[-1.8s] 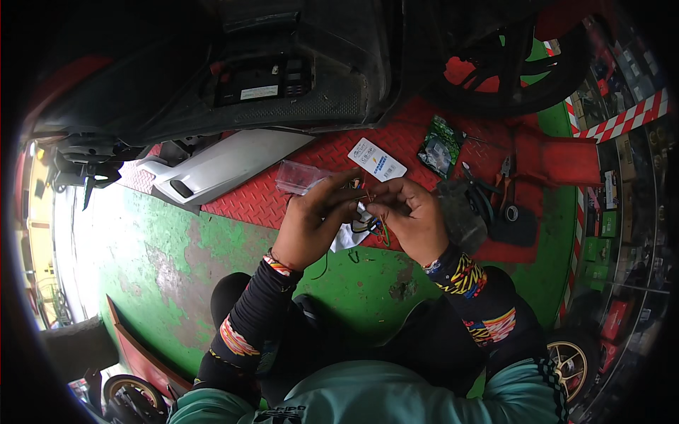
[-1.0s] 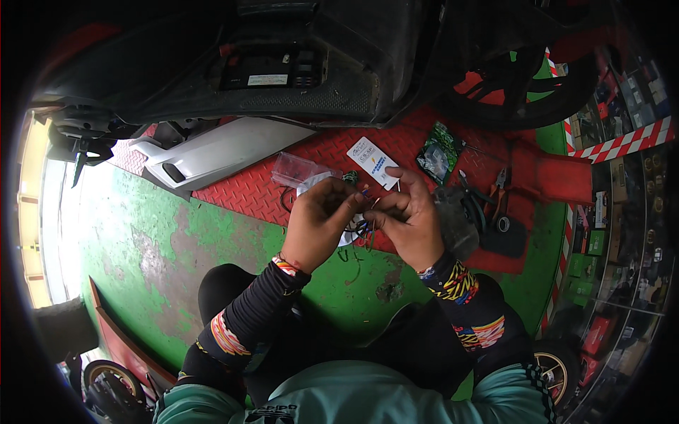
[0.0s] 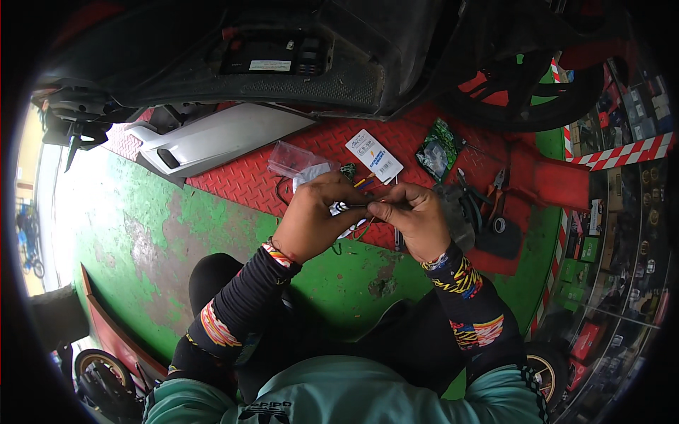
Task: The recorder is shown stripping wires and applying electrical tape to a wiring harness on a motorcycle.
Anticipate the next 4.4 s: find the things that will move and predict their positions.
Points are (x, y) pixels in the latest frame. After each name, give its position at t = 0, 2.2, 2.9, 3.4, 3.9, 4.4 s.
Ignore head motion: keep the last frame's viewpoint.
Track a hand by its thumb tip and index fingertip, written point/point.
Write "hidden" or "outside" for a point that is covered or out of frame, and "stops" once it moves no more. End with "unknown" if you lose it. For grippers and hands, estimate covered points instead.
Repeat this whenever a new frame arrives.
multicolored wiring harness with black connector: (361, 212) (359, 208) (355, 226) (359, 210) (367, 217) (366, 213)
left hand: (361, 215)/(362, 202) (361, 201)/(361, 192) (362, 219)/(362, 212) (367, 218)/(364, 208) (367, 218)/(361, 212) (361, 225)/(362, 221)
right hand: (373, 205)/(379, 209) (380, 208)/(379, 197) (379, 221)/(377, 211) (381, 208)/(390, 204) (385, 215)/(386, 206) (382, 227)/(387, 227)

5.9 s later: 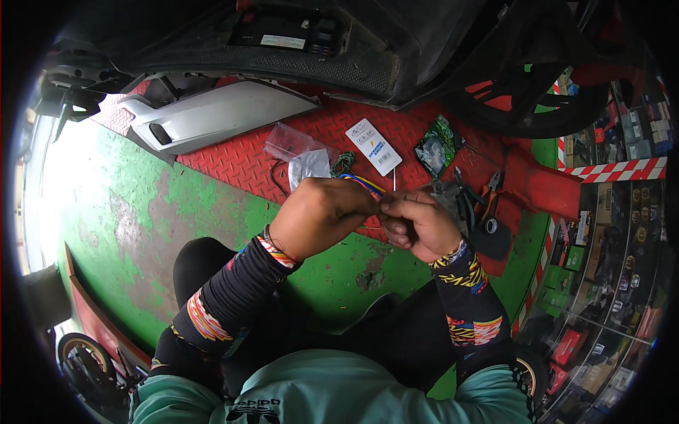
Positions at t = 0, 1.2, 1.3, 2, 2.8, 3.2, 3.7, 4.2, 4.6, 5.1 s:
multicolored wiring harness with black connector: (368, 196) (360, 209) (361, 209) (363, 206) (364, 208) (363, 205) (368, 198) (367, 199) (363, 211) (366, 199)
right hand: (388, 202)/(383, 215) (384, 211)/(383, 206) (382, 212)/(380, 210) (386, 206)/(387, 189) (388, 205)/(385, 217) (387, 213)/(380, 197) (381, 216)/(387, 216) (392, 201)/(390, 196) (389, 212)/(382, 199) (379, 210)/(381, 209)

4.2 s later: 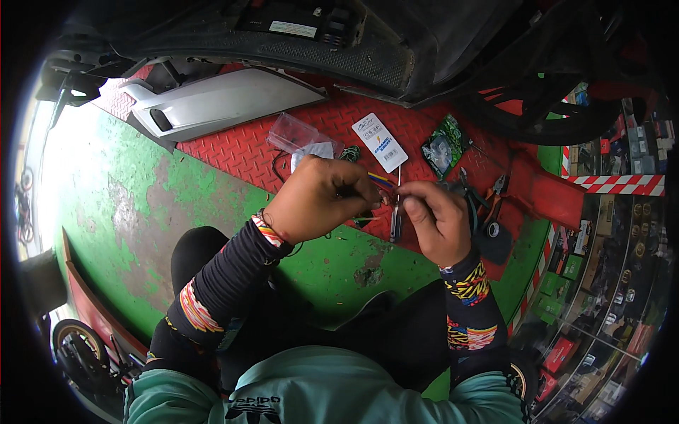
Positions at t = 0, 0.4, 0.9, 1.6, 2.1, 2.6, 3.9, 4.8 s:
multicolored wiring harness with black connector: (373, 198) (368, 211) (372, 198) (371, 213) (370, 202) (370, 207) (369, 208) (363, 194)
left hand: (365, 205)/(371, 199) (365, 207)/(368, 204) (363, 212)/(373, 207) (373, 208)/(370, 192) (376, 209)/(377, 194) (368, 210)/(371, 202) (366, 208)/(363, 202) (362, 193)/(370, 179)
right hand: (400, 202)/(397, 196) (394, 212)/(389, 199) (385, 210)/(387, 209) (389, 204)/(389, 206) (388, 202)/(386, 212) (394, 199)/(386, 209) (382, 199)/(375, 204) (373, 196)/(378, 170)

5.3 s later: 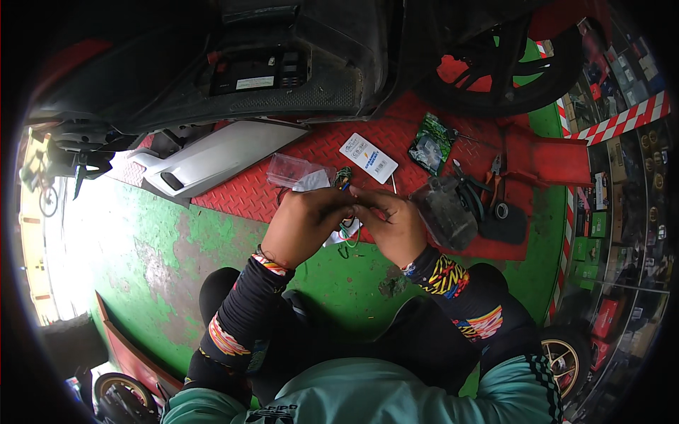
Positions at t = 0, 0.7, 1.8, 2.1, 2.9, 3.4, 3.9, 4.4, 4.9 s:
multicolored wiring harness with black connector: (348, 215) (349, 225) (364, 198) (368, 194) (342, 236) (390, 311) (416, 313) (436, 309) (418, 298)
left hand: (344, 211)/(348, 194) (335, 212)/(335, 206) (314, 184)/(318, 174) (352, 194)/(346, 174) (320, 240)/(321, 239) (360, 314)/(366, 318) (411, 303)/(411, 306) (440, 304)/(439, 301) (423, 285)/(419, 281)
right hand: (359, 207)/(355, 188) (352, 218)/(350, 213) (382, 185)/(371, 185) (377, 190)/(371, 185) (340, 238)/(343, 231) (380, 326)/(378, 316) (460, 263)/(457, 255) (488, 218)/(495, 209) (497, 214)/(503, 213)

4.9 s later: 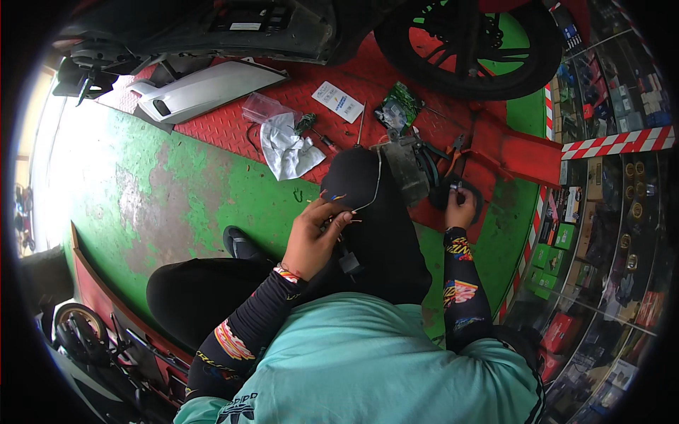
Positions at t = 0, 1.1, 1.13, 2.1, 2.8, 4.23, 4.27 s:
multicolored wiring harness with black connector: (342, 228) (355, 232) (359, 235) (350, 251) stops
roll of black electrical tape: (459, 195) (502, 176) (501, 175) (331, 225) (312, 219) stops
left hand: (349, 217)/(348, 216) (370, 256)/(340, 208) (372, 258)/(345, 210) (341, 267)/(327, 191) (331, 247)/(313, 190) stops
right hand: (452, 190)/(459, 191) (505, 191)/(508, 180) (505, 190)/(505, 180) (345, 256)/(352, 233) (334, 228)/(341, 219) (332, 225)/(333, 215) (332, 223)/(336, 215)

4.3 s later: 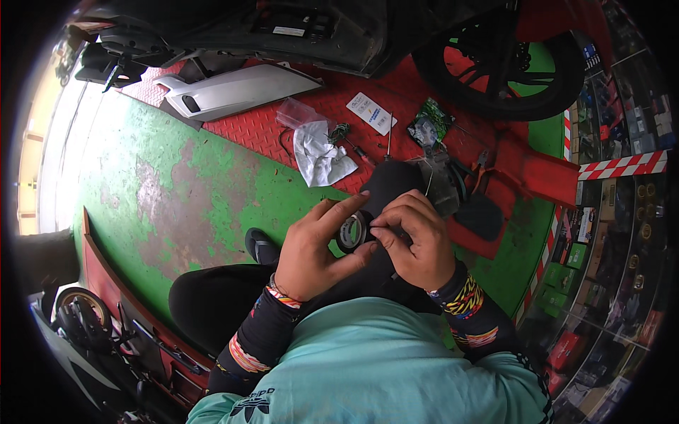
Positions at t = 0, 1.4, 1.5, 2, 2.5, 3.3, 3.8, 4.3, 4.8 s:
multicolored wiring harness with black connector: (406, 259) (406, 259) (406, 259) (406, 259) (406, 259) (406, 259) (406, 259) (406, 259) (447, 259)
roll of black electrical tape: (353, 231) (315, 227) (308, 223) (306, 235) (303, 249) (302, 176) (302, 156) (317, 157) (317, 157)
strip of black electrical tape: hidden (358, 221) (356, 217) (339, 229) (323, 240) (424, 234) (479, 229) (448, 243) (434, 216)
left hand: (370, 251)/(363, 201) (323, 234)/(326, 226) (322, 228)/(325, 218) (313, 241)/(316, 230) (315, 252)/(320, 233) (356, 348)/(337, 340) (314, 169)/(303, 163) (363, 171)/(355, 173) (411, 235)/(403, 230)
right hand: (375, 232)/(380, 225) (385, 216)/(391, 216) (385, 217)/(388, 216) (340, 236)/(348, 166) (330, 240)/(315, 209) (376, 344)/(374, 336) (471, 242)/(466, 231) (435, 249)/(439, 238) (419, 224)/(422, 215)

